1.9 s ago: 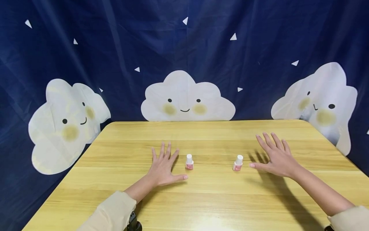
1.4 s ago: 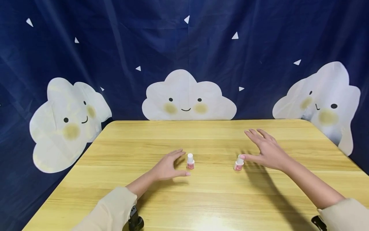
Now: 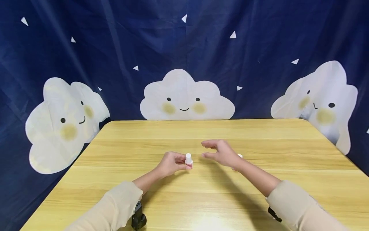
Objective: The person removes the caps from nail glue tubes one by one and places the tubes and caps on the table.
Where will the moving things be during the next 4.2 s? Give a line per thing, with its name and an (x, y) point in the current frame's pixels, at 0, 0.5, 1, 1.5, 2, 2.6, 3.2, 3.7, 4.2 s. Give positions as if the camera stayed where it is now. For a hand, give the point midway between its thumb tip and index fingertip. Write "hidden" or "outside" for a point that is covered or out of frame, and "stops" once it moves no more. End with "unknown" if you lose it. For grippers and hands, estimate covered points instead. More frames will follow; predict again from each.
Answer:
right hand: (201, 150) (192, 155) (186, 158) (184, 158) stops

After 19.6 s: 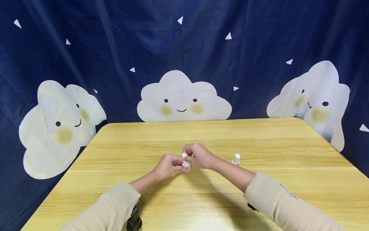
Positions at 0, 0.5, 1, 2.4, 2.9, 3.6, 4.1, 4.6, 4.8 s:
white nail glue brush cap: (184, 156) (186, 155) (187, 155) (193, 156) (195, 156) (199, 156) (198, 162) stops
right hand: (183, 159) (183, 158) (185, 158) (195, 160) (194, 159) (196, 159) (196, 163) (196, 166) (196, 168)

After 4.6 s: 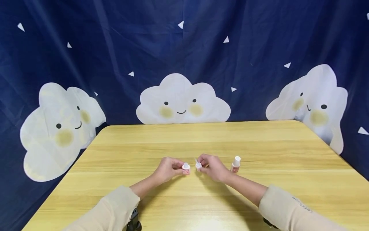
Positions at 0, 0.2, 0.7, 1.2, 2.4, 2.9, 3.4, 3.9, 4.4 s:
left hand: (186, 171) (187, 172) (187, 171) (187, 172) (186, 157) (199, 151) (221, 153) (232, 168) (235, 169)
right hand: (197, 168) (197, 170) (198, 171) (199, 171) (212, 151) (228, 153) (236, 157) (238, 159) (237, 160)

